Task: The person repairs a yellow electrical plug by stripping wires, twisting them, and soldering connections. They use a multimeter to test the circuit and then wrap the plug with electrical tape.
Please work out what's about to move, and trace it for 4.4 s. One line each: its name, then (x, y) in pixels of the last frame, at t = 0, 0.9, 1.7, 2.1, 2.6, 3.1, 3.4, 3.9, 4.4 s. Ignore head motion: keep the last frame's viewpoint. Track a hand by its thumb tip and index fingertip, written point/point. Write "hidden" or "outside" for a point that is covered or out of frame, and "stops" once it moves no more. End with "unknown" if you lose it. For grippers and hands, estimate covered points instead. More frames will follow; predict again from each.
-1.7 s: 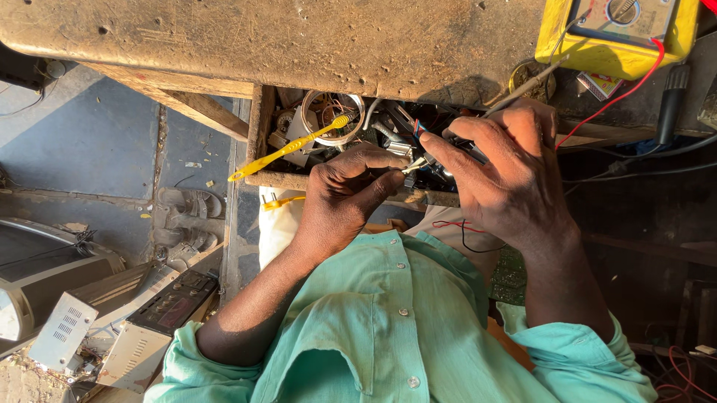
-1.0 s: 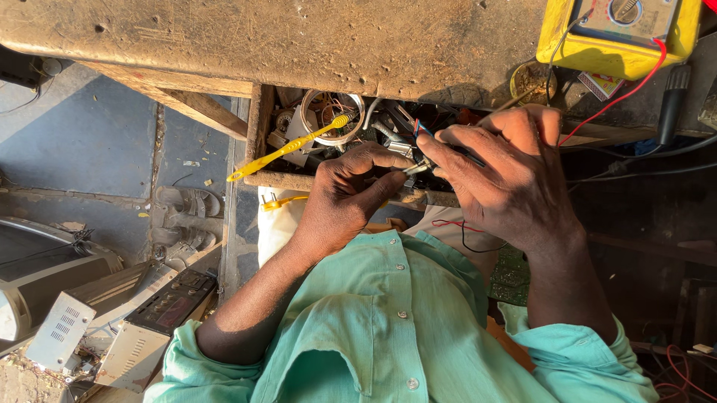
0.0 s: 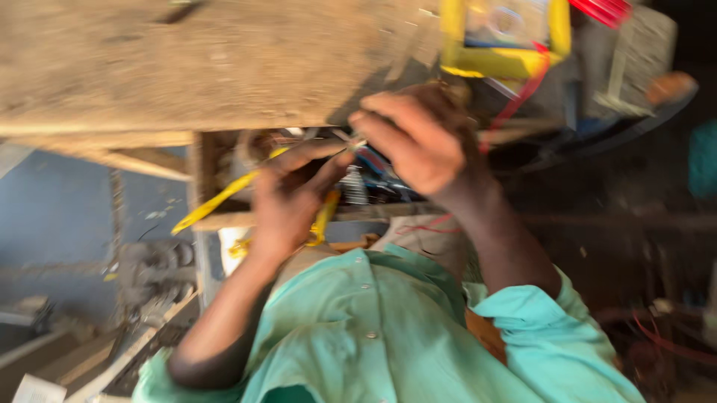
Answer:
disassembled soldering iron with yellow handle and cord: (358, 142) (349, 121) (346, 128) (355, 124) (347, 126) (349, 124) (347, 126) stops
black-handled soldering iron: (572, 95) (572, 95) (565, 83) (563, 79) (594, 103) (478, 195) (444, 186) (438, 187) (434, 182)
left hand: (343, 166)/(343, 156) (337, 142)/(352, 143) (338, 153)/(344, 154) (348, 147)/(354, 150) (343, 151)/(348, 157) (344, 153)/(345, 152) (343, 155)/(343, 152) (344, 156)/(340, 150) (342, 156)/(337, 149)
right hand: (380, 133)/(361, 118) (368, 119)/(348, 104) (476, 106)/(501, 85) (554, 107)/(571, 100) (598, 126)/(614, 120) (518, 207)/(522, 202) (467, 194)/(475, 188) (458, 194)/(469, 185) (458, 191)/(470, 175)

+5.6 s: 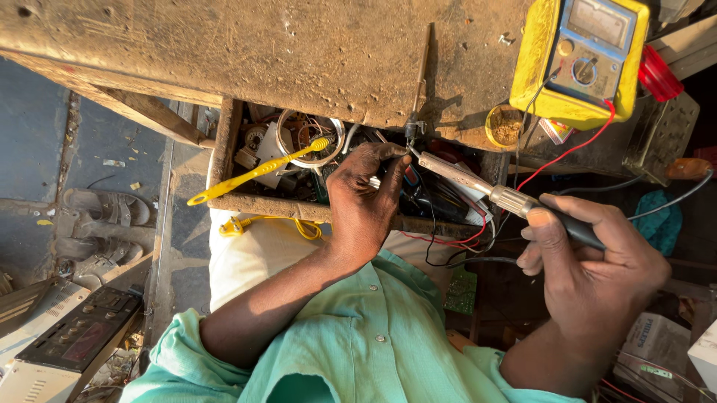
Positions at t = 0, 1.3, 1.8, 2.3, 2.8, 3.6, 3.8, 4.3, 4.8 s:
disassembled soldering iron with yellow handle and cord: (413, 131) (439, 81) (418, 100) (403, 99) (407, 107) stops
black-handled soldering iron: (513, 201) (628, 242) (561, 213) (507, 189) (510, 190) (493, 186) (486, 188) (478, 189) (486, 190)
left hand: (405, 162)/(402, 155) (413, 102)/(420, 88) (396, 124)/(401, 113) (387, 131)/(388, 117) (389, 166)/(398, 130) stops
right hand: (539, 208)/(551, 197) (665, 258)/(639, 262) (591, 228)/(580, 225) (538, 204)/(532, 203) (542, 204)/(539, 202) (518, 199)/(516, 195) (517, 203)/(507, 200) (502, 207)/(496, 197) (501, 208)/(506, 195)

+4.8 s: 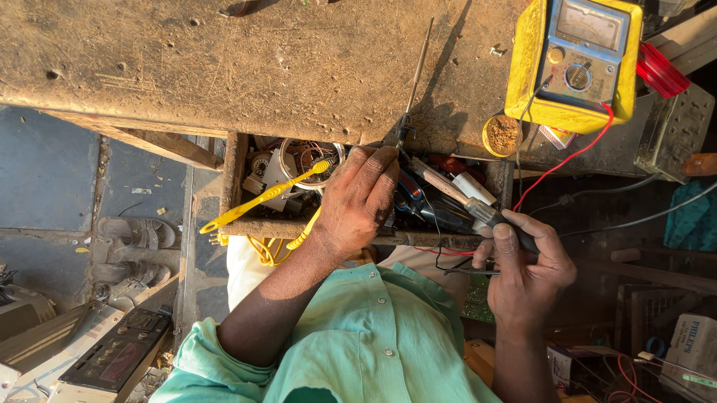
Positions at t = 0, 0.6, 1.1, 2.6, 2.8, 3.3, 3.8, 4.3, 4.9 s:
disassembled soldering iron with yellow handle and cord: (402, 134) (404, 130) (399, 127) (423, 147) (420, 147) (412, 147) (411, 156) stops
black-handled soldering iron: (482, 212) (492, 213) (681, 248) (629, 145) stops
left hand: (389, 195)/(397, 160) (389, 185)/(397, 161) (386, 159)/(378, 158) (400, 173)/(386, 162) (409, 181)/(388, 165) (402, 178)/(389, 167) (398, 152)/(390, 152) (408, 158)/(386, 154) (408, 156)/(383, 156)
right hand: (500, 227)/(505, 214) (522, 229)/(517, 219) (710, 276)/(682, 271) (425, 162)/(433, 145) (421, 161)/(425, 146) (421, 168)/(423, 150) (419, 173)/(424, 161) (416, 177)/(421, 170) (415, 187)/(415, 175)

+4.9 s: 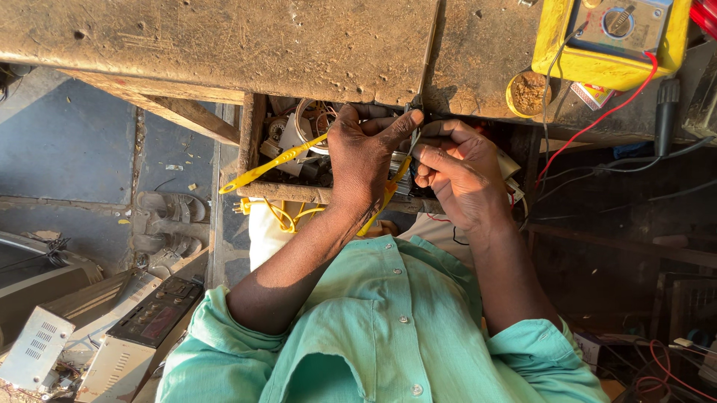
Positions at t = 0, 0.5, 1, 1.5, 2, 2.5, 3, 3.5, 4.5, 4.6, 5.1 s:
disassembled soldering iron with yellow handle and cord: (417, 116) (420, 107) (404, 102) (400, 105) (403, 105) (411, 105) (411, 107) (422, 116) (443, 133) stops
left hand: (416, 114)/(391, 117) (416, 145)/(395, 129) (399, 148)/(407, 137) (408, 144)/(402, 146) (388, 129)/(394, 138) (403, 110)/(413, 130) (413, 101)/(419, 106) (411, 119)/(422, 123) (422, 170)/(435, 138) (422, 179)/(434, 143) (422, 183)/(436, 142)
right hand: (423, 149)/(424, 136) (430, 142)/(432, 120) (418, 121)/(418, 105) (409, 121)/(420, 106) (409, 120)/(420, 110) (425, 124)/(439, 118) (421, 133)/(439, 126) (422, 156)/(445, 151) (433, 173)/(455, 168) (437, 173)/(458, 166) (436, 170)/(454, 161)

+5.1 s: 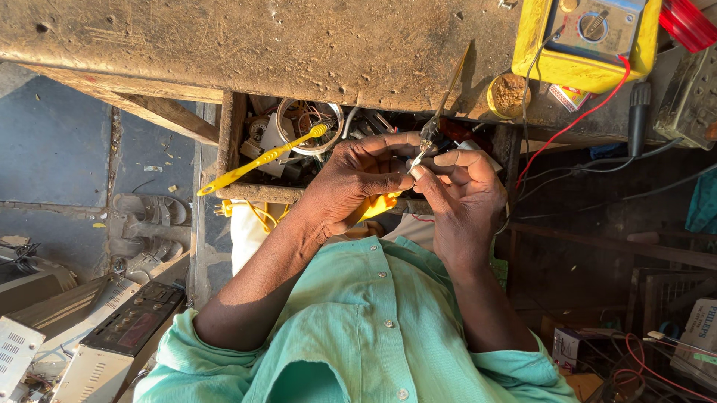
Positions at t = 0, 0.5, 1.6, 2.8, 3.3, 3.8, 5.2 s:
disassembled soldering iron with yellow handle and cord: (429, 135) (430, 137) (426, 136) (422, 135) (420, 138) (424, 141) (421, 108)
left hand: (406, 183)/(420, 142) (405, 183)/(419, 143) (402, 185)/(409, 142) (403, 180)/(409, 147) (407, 151)/(399, 129) (413, 137)/(415, 133) (406, 107)/(413, 100)
right hand: (420, 171)/(438, 161) (426, 163)/(442, 151) (427, 156)/(438, 152) (421, 154)/(434, 147) (421, 158)/(433, 149) (421, 158)/(427, 151) (428, 135)/(427, 124)

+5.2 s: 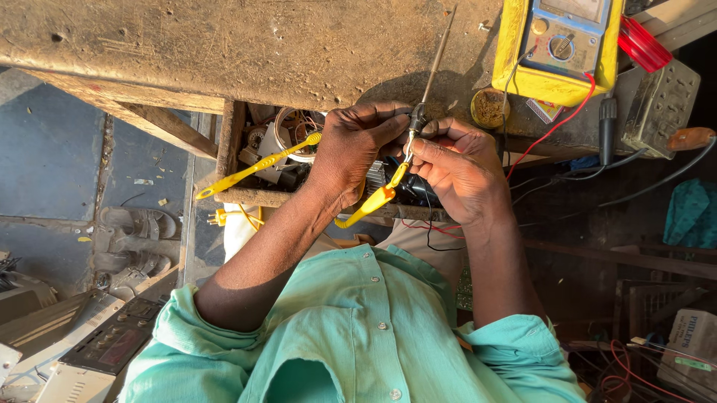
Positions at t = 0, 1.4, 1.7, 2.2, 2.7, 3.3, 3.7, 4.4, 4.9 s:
disassembled soldering iron with yellow handle and cord: (417, 121) (415, 123) (413, 121) (404, 116) (406, 121) (407, 120) (395, 119) (382, 111) (385, 109)
left hand: (403, 119)/(409, 114) (403, 118)/(412, 118) (399, 113)/(406, 110) (388, 116)/(395, 113) (391, 123)/(396, 118) (399, 155)/(399, 141) (379, 175)/(389, 162) (355, 160)/(349, 145) (355, 147)/(352, 131)
right hand: (424, 145)/(423, 135) (419, 159)/(425, 146) (403, 177)/(411, 158) (400, 179)/(416, 158) (405, 179)/(422, 164) (409, 169)/(425, 147) (411, 161)/(419, 139) (375, 141)/(376, 130) (376, 134)/(376, 129)

